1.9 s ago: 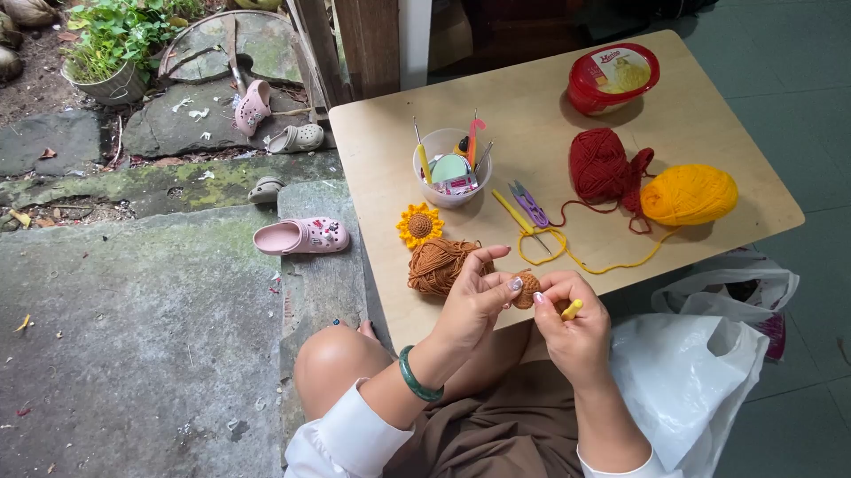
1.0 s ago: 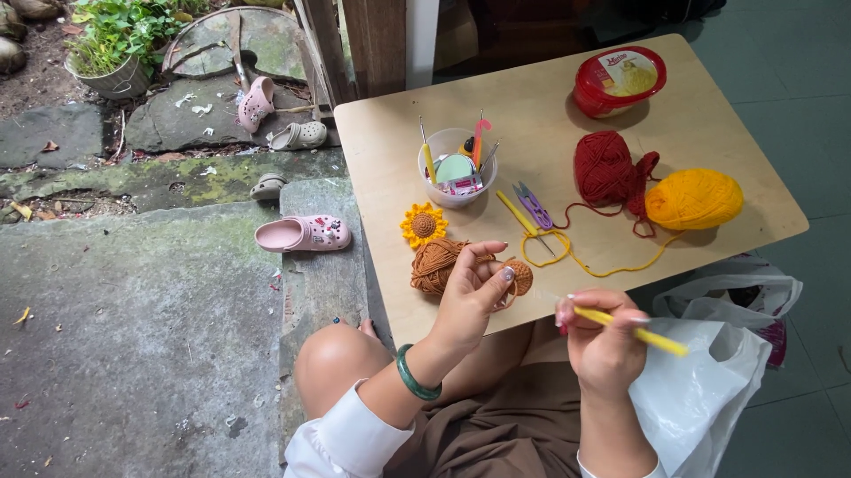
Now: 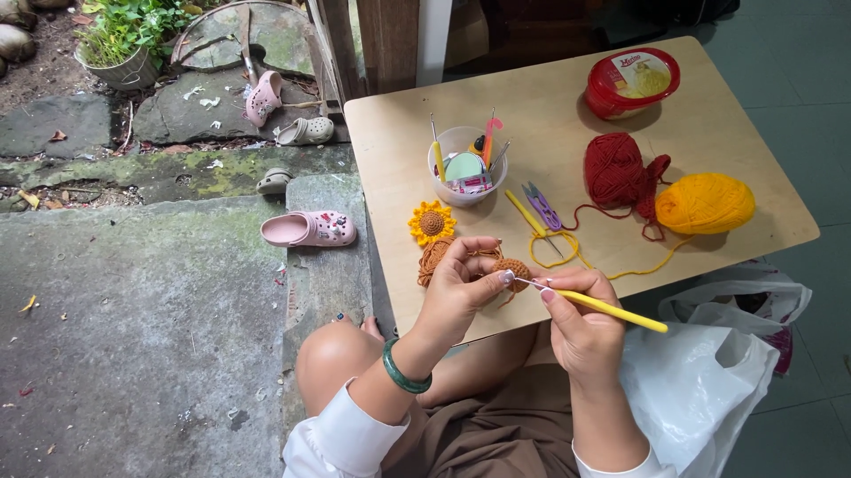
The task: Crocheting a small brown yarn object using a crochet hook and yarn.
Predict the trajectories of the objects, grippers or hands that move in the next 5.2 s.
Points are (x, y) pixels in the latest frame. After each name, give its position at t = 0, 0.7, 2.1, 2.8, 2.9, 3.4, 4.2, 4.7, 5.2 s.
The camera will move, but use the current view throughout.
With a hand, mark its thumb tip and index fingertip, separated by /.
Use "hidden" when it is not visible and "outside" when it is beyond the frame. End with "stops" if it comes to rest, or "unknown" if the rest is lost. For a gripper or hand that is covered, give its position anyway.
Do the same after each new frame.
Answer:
yellow-handled crochet hook: (593, 304) (597, 292) (601, 304) (599, 305) (599, 305) (603, 315) (607, 319) (607, 326) (612, 325)
small brown crocheted round piece: (513, 275) (515, 278) (519, 281) (524, 286) stops
left hand: (513, 273)/(496, 242) (512, 277)/(495, 239) (520, 281)/(508, 242) (523, 285)/(511, 242) (525, 284)/(513, 244) (528, 291)/(518, 253) (530, 288)/(517, 248) (528, 288)/(510, 247) (536, 305)/(522, 259)
right hand: (545, 292)/(554, 290) (558, 288)/(564, 280) (555, 295)/(562, 290) (560, 299)/(565, 297) (560, 299)/(566, 297) (560, 305)/(566, 304) (568, 306)/(572, 307) (560, 307)/(565, 310) (567, 312)/(571, 313)

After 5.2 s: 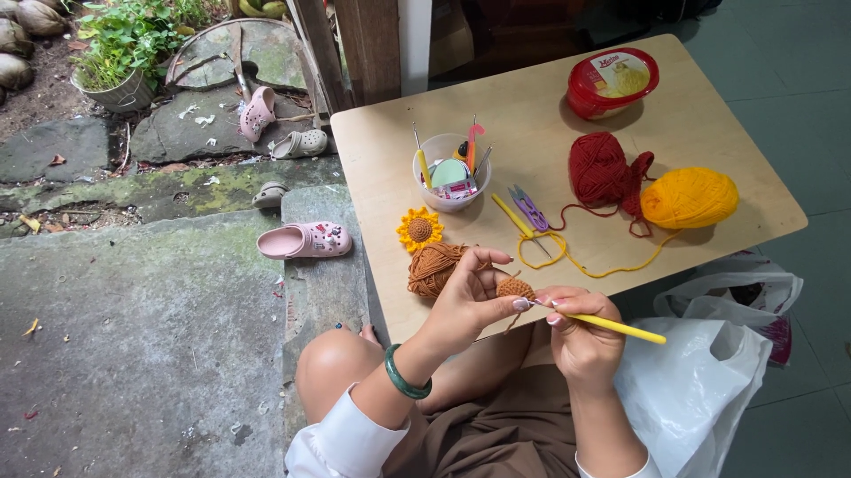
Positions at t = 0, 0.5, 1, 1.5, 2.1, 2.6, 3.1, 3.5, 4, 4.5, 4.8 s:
yellow-handled crochet hook: (597, 321) (578, 310) (580, 308) (576, 323) (565, 338) (582, 335) (581, 325) (573, 333) (580, 345) (572, 365) (582, 357)
small brown crocheted round piece: (515, 291) (519, 300) (527, 303) (513, 301) (503, 306) (510, 311) (518, 307) (510, 308) (524, 287) (520, 302) (525, 299)
left hand: (522, 305)/(507, 260) (523, 313)/(519, 275) (521, 303)/(522, 279) (517, 292)/(513, 276) (511, 293)/(504, 281) (521, 303)/(516, 288) (519, 299)/(519, 285) (518, 293)/(516, 277) (527, 314)/(516, 285) (516, 308)/(522, 291) (516, 294)/(514, 290)
right hand: (553, 311)/(557, 312) (557, 314)/(559, 310) (560, 312)/(563, 306) (544, 317)/(551, 317) (525, 329)/(530, 326) (539, 332)/(545, 329) (550, 322)/(557, 316) (543, 326)/(549, 322) (545, 318)/(557, 316) (538, 328)/(557, 337) (541, 329)/(570, 336)

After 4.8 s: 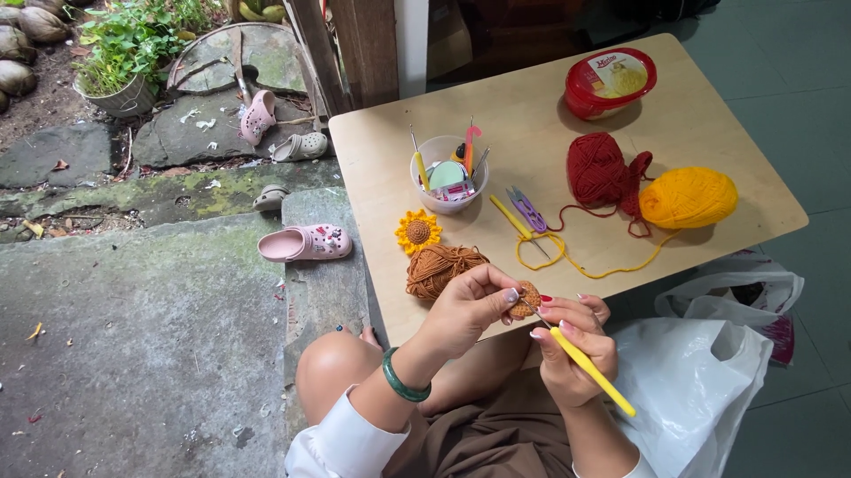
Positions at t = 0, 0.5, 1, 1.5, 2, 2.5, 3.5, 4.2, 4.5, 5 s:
yellow-handled crochet hook: (580, 358) (575, 355) (576, 345) (585, 328) (584, 325) (585, 322) (592, 316) (580, 330) (577, 335) (589, 328)
left hand: (515, 295)/(513, 291) (513, 291)/(526, 291) (513, 292)/(526, 294) (510, 298)/(535, 292) (507, 296)/(513, 291) (495, 296)/(517, 298) (512, 288)/(504, 292) (490, 276)/(479, 288) (497, 283)/(495, 288) (496, 276)/(501, 290)
right hand: (539, 330)/(568, 337) (538, 325)/(564, 330) (541, 326)/(561, 329) (568, 315)/(570, 314) (574, 318)/(575, 316) (568, 307)/(570, 307) (573, 303)/(575, 304) (559, 321)/(558, 318) (552, 324)/(554, 318) (564, 313)/(561, 309)

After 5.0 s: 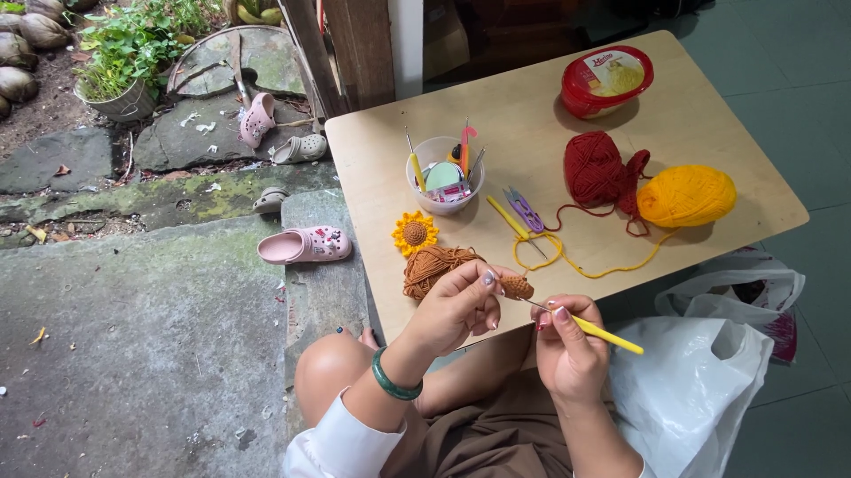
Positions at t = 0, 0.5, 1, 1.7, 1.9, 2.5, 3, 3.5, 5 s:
yellow-handled crochet hook: (585, 327) (582, 317) (588, 321) (590, 325) (587, 325) (572, 315) (575, 317) stops
small brown crocheted round piece: (516, 287) (521, 284) (525, 305) (526, 303) (525, 305) (527, 310) (524, 307) (525, 313) (514, 338)
left hand: (491, 277)/(497, 291) (490, 281)/(504, 287) (507, 299)/(520, 297) (511, 311)/(526, 291) (502, 309)/(520, 291) (504, 311)/(523, 300) (506, 309)/(528, 299) (519, 329)/(531, 307) (491, 338)/(523, 327)

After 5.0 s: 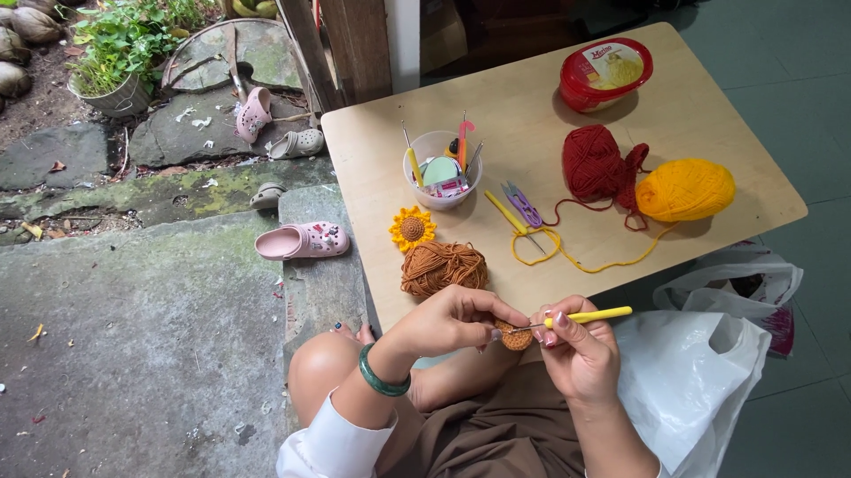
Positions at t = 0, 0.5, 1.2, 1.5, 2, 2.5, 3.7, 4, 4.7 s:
yellow-handled crochet hook: (573, 319) (574, 321) (577, 319) (575, 315) (574, 313) (575, 313) (588, 319) (596, 339) (566, 377)
small brown crocheted round piece: (515, 335) (515, 342) (516, 342) (514, 339) (518, 328) (516, 329) (513, 311) (516, 306) (525, 305)
left hand: (492, 334)/(524, 323) (484, 342)/(524, 333) (484, 340)/(526, 333) (483, 338)/(525, 329) (487, 332)/(526, 319) (487, 332)/(522, 322) (522, 332)/(511, 299) (518, 323)/(520, 298) (517, 306)/(532, 293)
right hand: (558, 316)/(555, 319) (559, 323)/(553, 326) (562, 320)/(555, 327) (564, 313)/(556, 320) (573, 310)/(559, 314) (571, 309)/(559, 316) (573, 315)/(568, 315) (570, 334)/(566, 325) (548, 354)/(545, 342)

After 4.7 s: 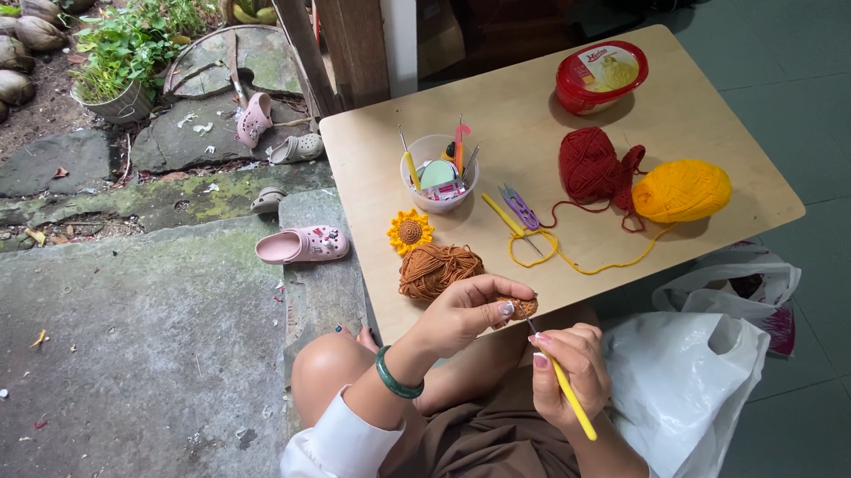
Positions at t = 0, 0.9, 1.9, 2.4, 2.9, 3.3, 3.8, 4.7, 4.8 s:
yellow-handled crochet hook: (561, 378) (553, 385) (558, 380) (562, 379) (570, 358) (577, 339) (572, 340) (567, 311) (571, 304)
small brown crocheted round piece: (521, 307) (521, 320) (497, 333) (491, 341) (492, 347) (506, 317) (505, 318) (522, 299) (524, 305)
left hand: (513, 308)/(528, 295) (510, 300)/(530, 307) (506, 315)/(518, 329) (500, 326)/(512, 338) (502, 334)/(511, 344) (506, 299)/(525, 303) (506, 306)/(528, 284) (515, 304)/(517, 263) (517, 309)/(516, 265)
right hand: (543, 355)/(541, 343) (537, 365)/(535, 350) (543, 372)/(537, 362) (540, 374)/(531, 363) (548, 356)/(536, 346) (563, 334)/(549, 324) (561, 338)/(540, 336) (532, 312)/(536, 313) (538, 316)/(538, 318)

